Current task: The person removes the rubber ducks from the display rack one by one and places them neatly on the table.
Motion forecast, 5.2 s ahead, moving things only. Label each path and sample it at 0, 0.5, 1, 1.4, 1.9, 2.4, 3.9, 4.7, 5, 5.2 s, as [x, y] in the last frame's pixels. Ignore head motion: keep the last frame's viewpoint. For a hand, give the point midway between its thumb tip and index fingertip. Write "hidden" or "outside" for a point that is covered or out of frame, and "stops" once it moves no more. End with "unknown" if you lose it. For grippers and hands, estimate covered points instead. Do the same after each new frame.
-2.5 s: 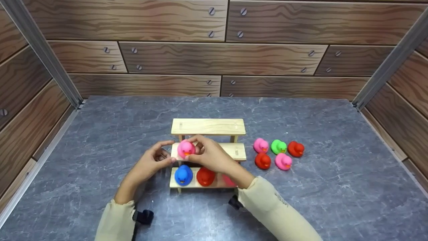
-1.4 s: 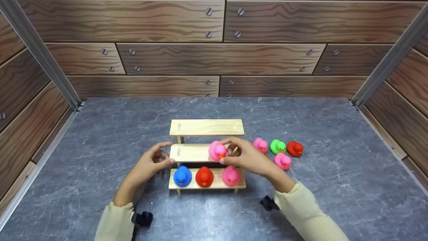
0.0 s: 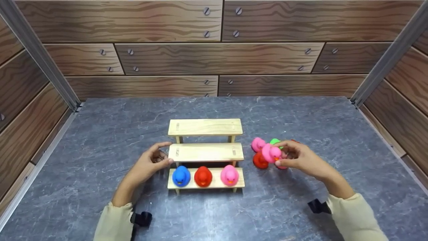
pink rubber duck: [272, 153] [284, 155] [295, 154] [298, 155] [300, 157] [300, 159] stops
right hand: [278, 159] [289, 160] [300, 159] [304, 160] [305, 162] [306, 163] [306, 164] [307, 160] [305, 158] [301, 157]

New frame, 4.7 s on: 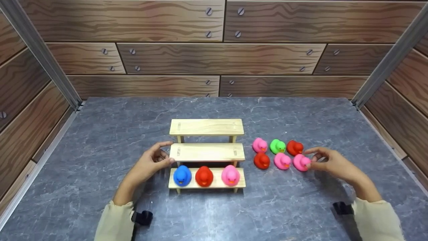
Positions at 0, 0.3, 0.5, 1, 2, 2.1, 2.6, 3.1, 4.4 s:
right hand: [308, 161] [306, 159] [301, 158] [289, 159] [263, 169] [261, 170] [251, 173] [248, 178] [236, 179]

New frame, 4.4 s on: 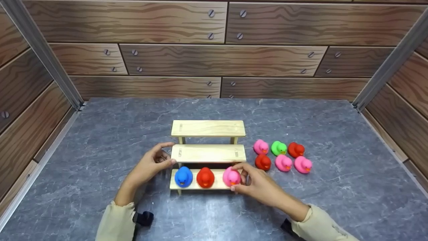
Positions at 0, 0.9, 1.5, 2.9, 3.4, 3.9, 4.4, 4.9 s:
pink rubber duck: [231, 177] [242, 178] [261, 175] [268, 180] stops
right hand: [237, 181] [248, 183] [266, 180] [274, 185] [274, 185] [273, 185] [271, 181] [258, 180]

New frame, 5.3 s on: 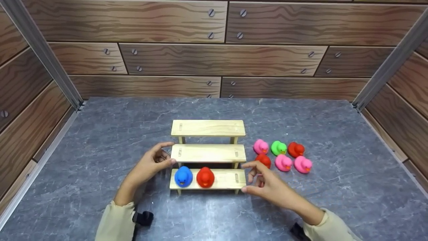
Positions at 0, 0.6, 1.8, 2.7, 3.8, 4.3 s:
red rubber duck: [205, 177] [205, 177] [205, 177] [205, 178] [219, 177] [239, 170]
right hand: [247, 180] [233, 182] [217, 182] [211, 181] [225, 182] [246, 175]

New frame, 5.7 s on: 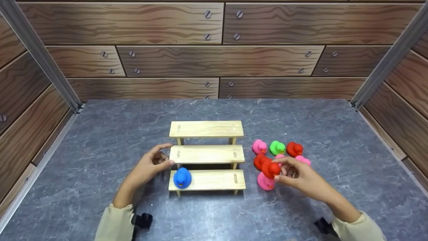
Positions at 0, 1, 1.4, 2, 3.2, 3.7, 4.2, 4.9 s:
red rubber duck: [271, 169] [287, 168] [287, 173] [287, 179] stops
right hand: [277, 173] [293, 172] [293, 177] [294, 184] [295, 185] [296, 184] [296, 178] [278, 172]

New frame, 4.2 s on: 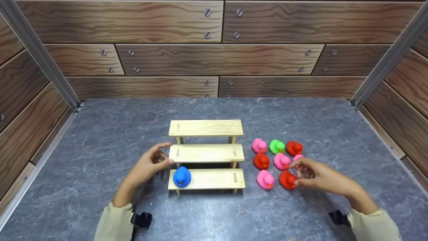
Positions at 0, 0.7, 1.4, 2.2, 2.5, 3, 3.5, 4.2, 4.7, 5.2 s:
right hand: [296, 177] [278, 171] [249, 175] [222, 177] [211, 179] [198, 181] [190, 181] [187, 179] [188, 181] [196, 185]

